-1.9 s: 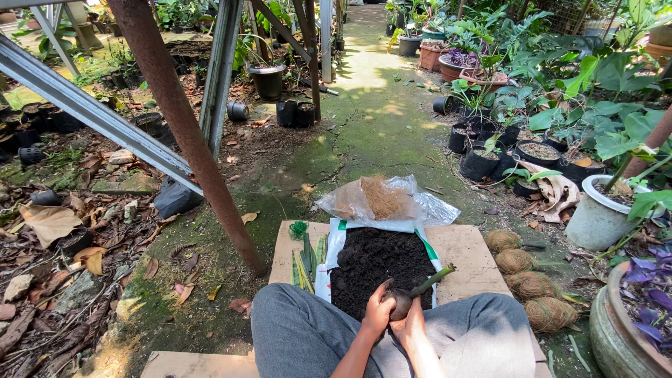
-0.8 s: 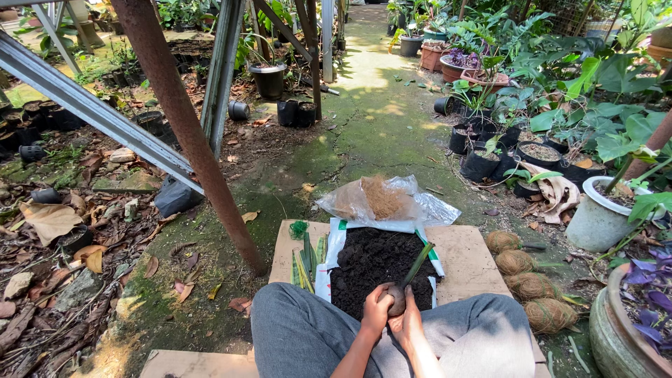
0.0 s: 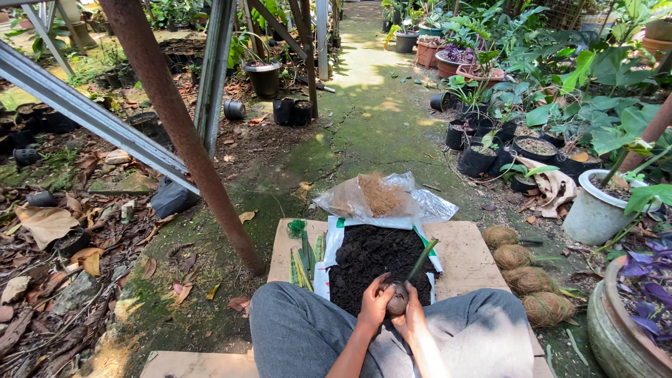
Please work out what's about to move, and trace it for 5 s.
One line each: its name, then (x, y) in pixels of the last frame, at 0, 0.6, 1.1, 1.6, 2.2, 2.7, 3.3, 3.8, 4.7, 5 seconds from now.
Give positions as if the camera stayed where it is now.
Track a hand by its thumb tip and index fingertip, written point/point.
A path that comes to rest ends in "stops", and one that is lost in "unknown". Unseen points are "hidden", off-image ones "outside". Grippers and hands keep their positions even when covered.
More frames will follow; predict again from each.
soil ball with green plant cutting: (397, 297) (393, 297) (390, 299) (384, 309) (384, 319) (388, 313) (389, 314) (382, 311) (393, 308) (392, 308)
left hand: (393, 287)/(391, 274) (391, 285)/(387, 276) (380, 279)/(386, 278) (384, 284)/(393, 291) (398, 306)/(400, 309) (396, 295)/(401, 303) (394, 293)/(402, 294) (360, 278)/(370, 275) (393, 289)/(396, 286) (391, 290)/(393, 285)
right hand: (408, 281)/(393, 282) (402, 282)/(390, 280) (394, 288)/(393, 281) (381, 297)/(383, 284) (392, 306)/(388, 290) (403, 296)/(400, 282) (405, 289)/(399, 278) (380, 300)/(376, 296) (404, 289)/(389, 285) (404, 288)/(386, 284)

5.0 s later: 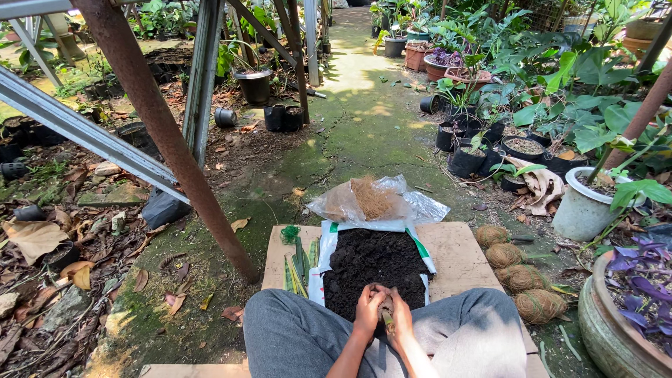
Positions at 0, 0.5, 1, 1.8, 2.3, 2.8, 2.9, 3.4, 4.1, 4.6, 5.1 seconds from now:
left hand: (383, 293)/(384, 288) (370, 283)/(365, 276) (362, 289)/(363, 285) (376, 288)/(381, 288) (393, 298)/(390, 291) (391, 295)/(383, 284) (388, 294)/(383, 286) (389, 296)/(385, 280) (331, 275)/(352, 279) (335, 281)/(349, 296) (388, 298)/(388, 284)

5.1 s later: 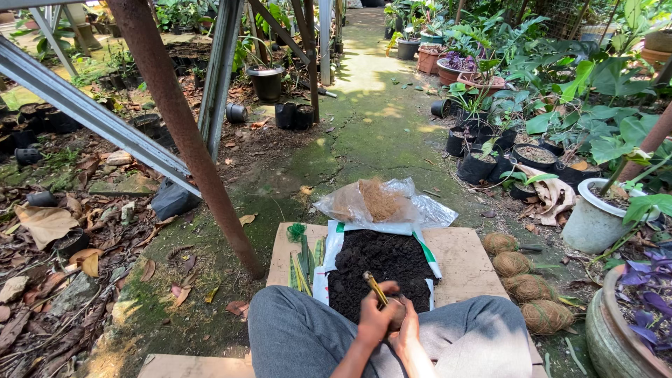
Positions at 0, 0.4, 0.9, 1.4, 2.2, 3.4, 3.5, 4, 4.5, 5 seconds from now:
soil ball with green plant cutting: (392, 311) (388, 311) (383, 309) (389, 308) (394, 303) (387, 317) (386, 313) (377, 283) (370, 279) (367, 277)
left hand: (395, 301)/(395, 288) (386, 294)/(388, 295) (379, 288)/(380, 286) (384, 285)/(380, 277) (402, 309)/(387, 286) (383, 308)/(374, 287) (382, 300)/(383, 288) (374, 272)/(377, 273) (370, 269)/(365, 270) (368, 269)/(362, 272)
right hand: (405, 298)/(393, 298) (403, 300)/(387, 299) (396, 296)/(384, 293) (396, 297)/(389, 291) (404, 292)/(394, 292) (394, 293)/(385, 297) (401, 294)/(382, 295) (400, 269)/(395, 272) (362, 325)/(396, 294) (391, 283)/(409, 266)

